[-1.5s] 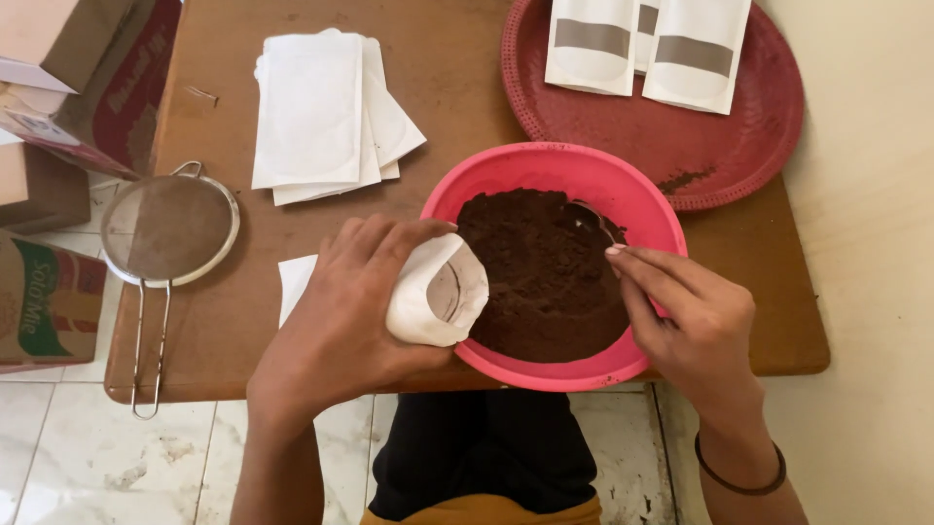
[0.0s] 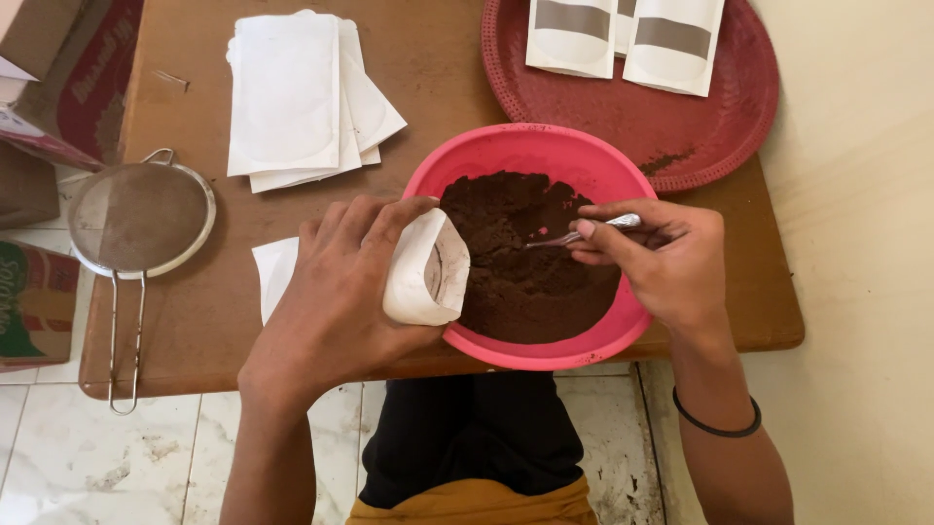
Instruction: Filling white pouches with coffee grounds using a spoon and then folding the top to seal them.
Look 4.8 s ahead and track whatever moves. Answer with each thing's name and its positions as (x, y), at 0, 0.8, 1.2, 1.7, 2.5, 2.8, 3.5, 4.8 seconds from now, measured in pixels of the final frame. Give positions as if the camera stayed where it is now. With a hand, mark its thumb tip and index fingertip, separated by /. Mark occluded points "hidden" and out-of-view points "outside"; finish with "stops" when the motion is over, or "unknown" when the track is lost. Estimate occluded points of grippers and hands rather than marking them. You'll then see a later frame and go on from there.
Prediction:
white paper pouch with window: (372, 277) (373, 252) (401, 240) (420, 242) (602, 146) (559, 151) (557, 150) (286, 243)
metal spoon: (566, 239) (627, 210) (658, 214) (655, 217) (719, 120) (650, 151) (674, 153) (572, 199)
left hand: (457, 325)/(434, 207) (455, 296)/(461, 182) (478, 289)/(496, 174) (502, 294)/(517, 174) (683, 197)/(656, 10) (624, 188)/(576, 16) (626, 186)/(563, 31) (411, 298)/(276, 112)
right hand: (581, 226)/(583, 216) (671, 182)/(678, 167) (706, 182)/(710, 171) (691, 187)/(695, 173) (751, 80)/(756, 65) (676, 139)/(657, 136) (742, 265)/(715, 235) (591, 234)/(581, 229)

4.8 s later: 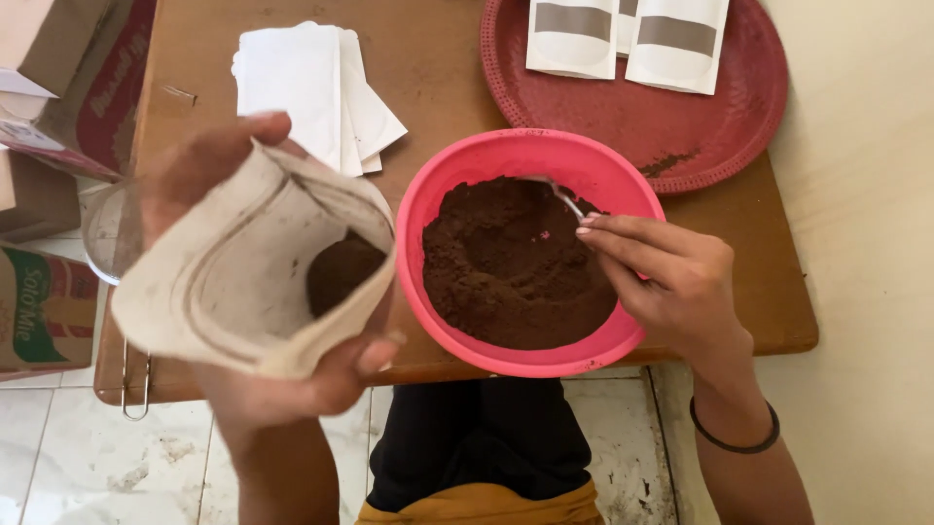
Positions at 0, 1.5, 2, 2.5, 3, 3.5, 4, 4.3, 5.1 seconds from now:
white paper pouch with window: (277, 262) (407, 251) (530, 181) (529, 179) (532, 180) (343, 178) (297, 329) (273, 381) outside
metal spoon: (572, 207) (655, 214) (659, 214) (620, 188) (641, 184) (675, 211) (577, 268) (366, 293) (366, 293)
pink bowl of coffee grounds: (530, 252) (530, 252) (530, 252) (530, 252) (530, 252) (530, 252) (530, 252) (530, 252) (343, 292)
left hand: (401, 314)/(266, 135) (515, 278)/(499, 177) (600, 261)/(564, 82) (600, 213)/(528, 44) (603, 214)/(531, 41) (396, 207)/(269, 93) (178, 317)/(226, 166) (129, 373)/(208, 243) outside/(128, 513)
right hand: (592, 241)/(581, 237) (723, 181)/(731, 163) (739, 253)/(787, 236) (772, 396)/(725, 334) (761, 345)/(770, 343) (731, 267)/(764, 258) (600, 269)/(622, 248) (535, 382)/(553, 350) (316, 457)/(318, 442)

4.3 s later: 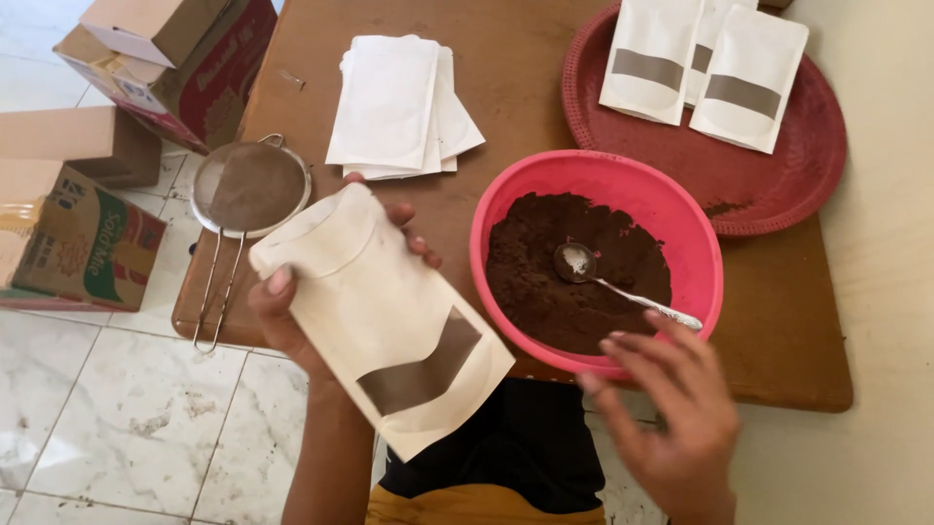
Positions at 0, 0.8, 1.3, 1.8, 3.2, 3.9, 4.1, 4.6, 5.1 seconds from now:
white paper pouch with window: (382, 314) outside (489, 476) (664, 249) (592, 239) (592, 237) (601, 241) (597, 242) (597, 248)
pink bowl of coffee grounds: (595, 264) (416, 267) (363, 259) stops
left hand: (283, 277)/(352, 189) outside/(268, 388) outside/(522, 380) (627, 294)/(620, 237) (612, 269)/(596, 260) (604, 262)/(591, 258) stops
right hand: (591, 370)/(612, 343) (384, 401)/(389, 386) (560, 449)/(546, 430) (610, 353)/(621, 321) (589, 318)/(597, 292) (589, 293)/(599, 272) (594, 286)/(606, 266) (600, 281)/(610, 268) (605, 277)/(608, 270)

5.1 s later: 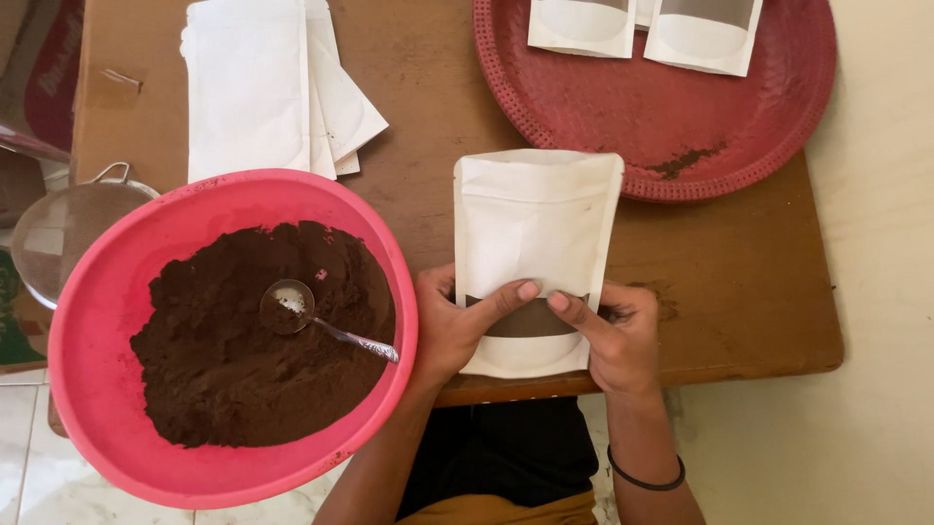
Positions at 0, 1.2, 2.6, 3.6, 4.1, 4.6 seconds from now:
white paper pouch with window: (533, 262) (542, 301) (569, 252) (582, 217) (581, 212) (566, 252)
left hand: (541, 286)/(524, 278) (563, 296)/(540, 295) (548, 310)/(534, 309) (494, 286)/(504, 329) (518, 308)/(511, 330) (544, 365)/(529, 310)
right hand: (547, 294)/(552, 281) (554, 297)/(562, 285) (576, 293)/(583, 288) (624, 294)/(598, 293) (556, 329)/(564, 307) (560, 359)/(568, 315)

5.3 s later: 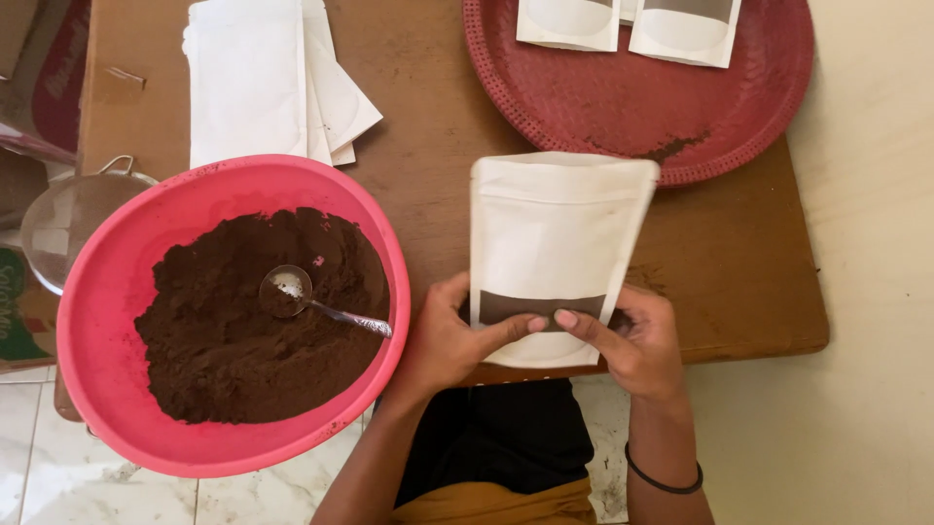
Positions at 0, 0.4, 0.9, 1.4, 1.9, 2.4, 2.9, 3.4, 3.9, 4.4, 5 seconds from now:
white paper pouch with window: (555, 258) (563, 271) (544, 288) (547, 313) (546, 334) (548, 346) stops
left hand: (544, 324)/(528, 304) (547, 302)/(526, 323) (540, 298)/(526, 319) (561, 323)/(531, 321) (562, 307)/(535, 326) (562, 302)/(540, 318) (554, 315)/(541, 308) (551, 318)/(540, 313) (554, 330)/(536, 316) (553, 335)/(538, 327) (550, 323)/(534, 316)
right hand: (559, 318)/(560, 301) (565, 311)/(569, 289) (556, 307)/(564, 288) (558, 321)/(573, 289) (559, 312)/(577, 287) (563, 305)/(575, 301) (564, 307)/(575, 312) (567, 310)/(575, 318) (563, 321)/(573, 333) (568, 324)/(580, 337) (572, 315)/(585, 318)

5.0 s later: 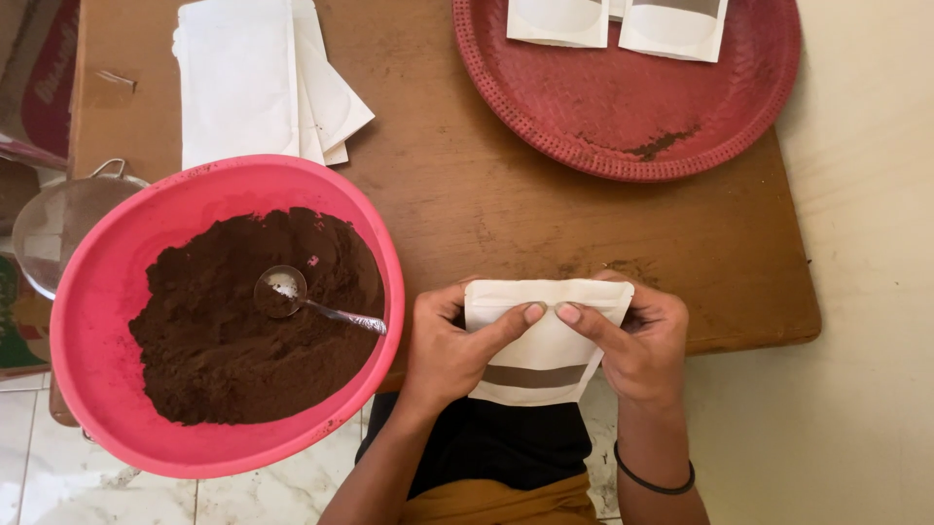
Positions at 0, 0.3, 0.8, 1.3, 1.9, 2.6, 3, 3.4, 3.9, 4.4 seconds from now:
left hand: (542, 317)/(526, 311) (537, 315)/(521, 310) (534, 307)/(517, 296) (525, 303)/(507, 287) (514, 294)/(497, 283) (500, 285)/(491, 280) (497, 282)/(494, 281) (556, 313)/(541, 305) (553, 309)/(539, 308) (556, 301)/(541, 310)
right hand: (564, 309)/(577, 312) (563, 309)/(577, 306) (569, 300)/(583, 287) (569, 298)/(583, 278) (578, 295)/(590, 274) (598, 291)/(610, 281) (616, 285)/(622, 280) (566, 307)/(582, 307) (560, 310)/(571, 304) (574, 300)/(579, 302)

